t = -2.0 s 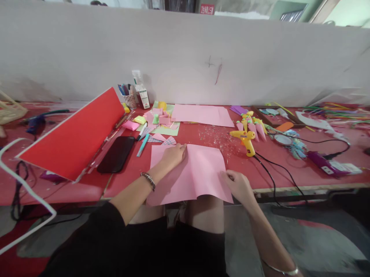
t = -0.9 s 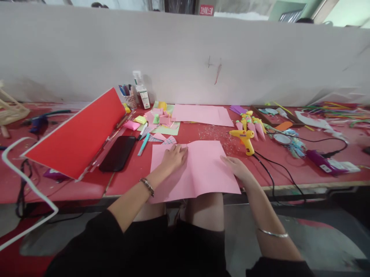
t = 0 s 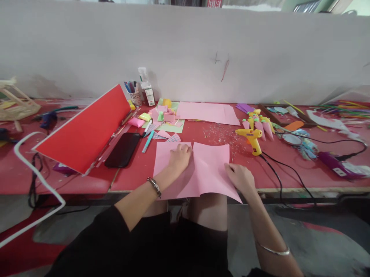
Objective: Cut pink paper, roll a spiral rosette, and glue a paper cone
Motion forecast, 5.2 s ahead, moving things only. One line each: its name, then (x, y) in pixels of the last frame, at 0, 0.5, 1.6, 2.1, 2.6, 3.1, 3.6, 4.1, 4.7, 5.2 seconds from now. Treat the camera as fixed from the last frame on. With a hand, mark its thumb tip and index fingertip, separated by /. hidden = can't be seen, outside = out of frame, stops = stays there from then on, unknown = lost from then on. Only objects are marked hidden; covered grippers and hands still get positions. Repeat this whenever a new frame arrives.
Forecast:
pink paper sheet: (195, 170) (196, 170) (215, 171) (215, 166) (216, 167) (221, 170) (230, 177) (235, 164) (223, 145) (222, 145)
pink paper half sheet: hidden hidden hidden hidden hidden (172, 165) (173, 165) (173, 165) (169, 131) (181, 122)
left hand: (186, 154)/(190, 150) (187, 158)/(191, 152) (191, 159)/(192, 150) (191, 165)/(189, 153) (192, 165)/(189, 153) (191, 165)/(189, 153) (192, 165)/(189, 153) (176, 200)/(184, 171) (149, 132)/(153, 135) (170, 121)/(170, 115)
right hand: (225, 165)/(225, 175) (226, 167)/(227, 178) (231, 175)/(237, 186) (230, 174)/(232, 184) (230, 182)/(236, 192) (233, 190)/(238, 199) (243, 196)/(248, 204) (247, 189)/(240, 183) (232, 164)/(229, 155) (227, 162)/(222, 156)

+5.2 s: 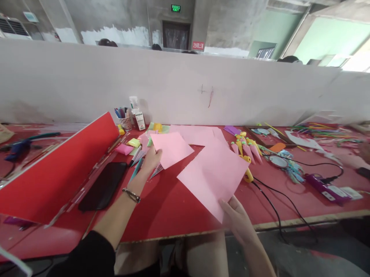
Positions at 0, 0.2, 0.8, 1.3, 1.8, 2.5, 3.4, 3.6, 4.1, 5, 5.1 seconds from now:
pink paper sheet: (214, 175) (213, 170) (191, 184) (172, 188) (178, 192) (181, 191) (178, 193) (178, 194) (177, 196) (177, 234) (178, 231)
left hand: (160, 149)/(160, 142) (164, 157)/(156, 143) (166, 186)/(171, 185) (167, 177)/(172, 181) (169, 181)/(167, 195) (178, 202)/(177, 221) (177, 204)/(175, 220) (177, 207)/(173, 223) (176, 207)/(177, 219) (169, 216)/(165, 214) (170, 210)/(163, 215)
right hand: (220, 197)/(215, 188) (213, 190)/(211, 181) (205, 188)/(207, 175) (178, 218)/(158, 201) (187, 184)/(182, 178) (187, 185)/(185, 183) (185, 185)/(182, 185) (187, 181)/(184, 190) (187, 183)/(190, 196) (169, 215)/(179, 223) (169, 214)/(179, 220)

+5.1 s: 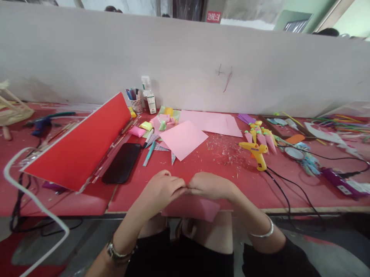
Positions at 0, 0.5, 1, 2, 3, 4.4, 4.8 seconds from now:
pink paper sheet: (194, 207) (198, 205) (196, 201) (185, 195) (196, 193) (187, 193) (190, 192)
left hand: (187, 189)/(179, 193) (173, 180)/(169, 189) (181, 183)/(170, 194) (173, 185)/(159, 196) (159, 172)/(157, 180) (171, 178)/(171, 182) (189, 176)/(187, 179)
right hand: (185, 193)/(194, 198) (190, 191)/(205, 197) (186, 183)/(190, 189) (213, 167)/(211, 170) (208, 175)/(211, 182) (210, 171)/(205, 172) (192, 178)/(196, 183)

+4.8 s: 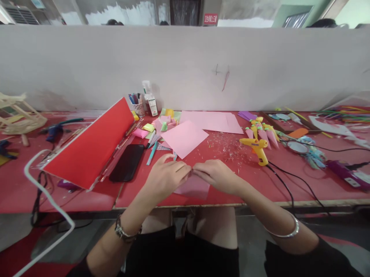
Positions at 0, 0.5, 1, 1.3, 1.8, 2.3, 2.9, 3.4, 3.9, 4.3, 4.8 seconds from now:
pink paper sheet: (191, 185) (204, 177) (184, 163) (178, 172) (183, 175) (185, 179) (194, 180) (191, 181) (192, 183) (193, 182) (180, 182)
left hand: (188, 170)/(187, 174) (159, 161)/(162, 164) (182, 172)/(185, 179) (191, 185)/(188, 177) (192, 194)/(187, 183) (188, 178)/(184, 184) (169, 171)/(169, 162) (183, 169)/(188, 163) (185, 169)/(188, 162) (187, 177)/(189, 167) (188, 178)/(189, 166)
right hand: (193, 172)/(197, 178) (218, 162)/(226, 173) (197, 169)/(198, 162) (181, 191)/(184, 176) (180, 201)/(186, 183) (190, 188)/(191, 184) (216, 165)/(219, 171) (214, 176)/(214, 169) (216, 181)/(212, 181) (215, 185)/(217, 175) (220, 191)/(219, 187)

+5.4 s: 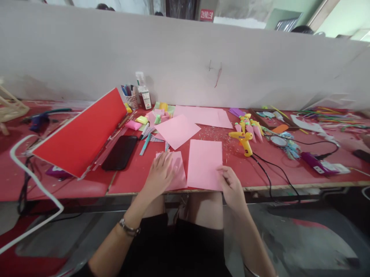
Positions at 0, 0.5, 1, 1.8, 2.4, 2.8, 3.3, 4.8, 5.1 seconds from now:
pink paper half sheet: (177, 131) (177, 131) (177, 129) (188, 126) (201, 154) (198, 163) (188, 155) (190, 159) (189, 161)
pink paper quarter sheet: (205, 164) (171, 168) (154, 174) (150, 162) stops
left hand: (173, 166)/(173, 154) (168, 193)/(170, 173) (140, 190)/(157, 180) (151, 176)/(153, 160) (180, 152)/(181, 149) (177, 158)/(177, 149) (181, 153)/(184, 152) (189, 170)/(190, 175) (188, 173)/(190, 180)
right hand: (217, 174)/(215, 172) (184, 177)/(179, 173) (173, 154)/(171, 150) (179, 153)/(181, 136) (246, 146)/(232, 131) (214, 154)/(214, 151) (204, 168)/(197, 151) (195, 156)/(193, 152) (193, 157)/(191, 155)

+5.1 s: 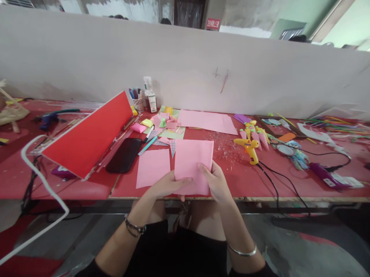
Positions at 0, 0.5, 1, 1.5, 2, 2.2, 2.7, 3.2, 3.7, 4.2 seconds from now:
pink paper half sheet: (193, 167) (192, 166) (191, 166) (191, 165) (189, 166) (189, 166) (184, 172) (192, 194) (190, 198) (204, 193)
left hand: (193, 180)/(194, 188) (192, 179)/(194, 177) (189, 183)/(191, 187) (191, 180)/(190, 186) (192, 180)/(185, 192) (190, 180)/(189, 183) (184, 173)/(185, 175) (183, 174)/(186, 171) (183, 175)/(179, 181) (163, 162)/(163, 168)
right hand: (198, 164)/(196, 161) (196, 164)/(194, 161) (195, 165)/(192, 161) (195, 164)/(193, 161) (201, 161)/(201, 172) (201, 161)/(203, 173) (198, 164)/(198, 175) (186, 176)/(190, 184) (187, 179)/(190, 188) (199, 176)/(214, 181)

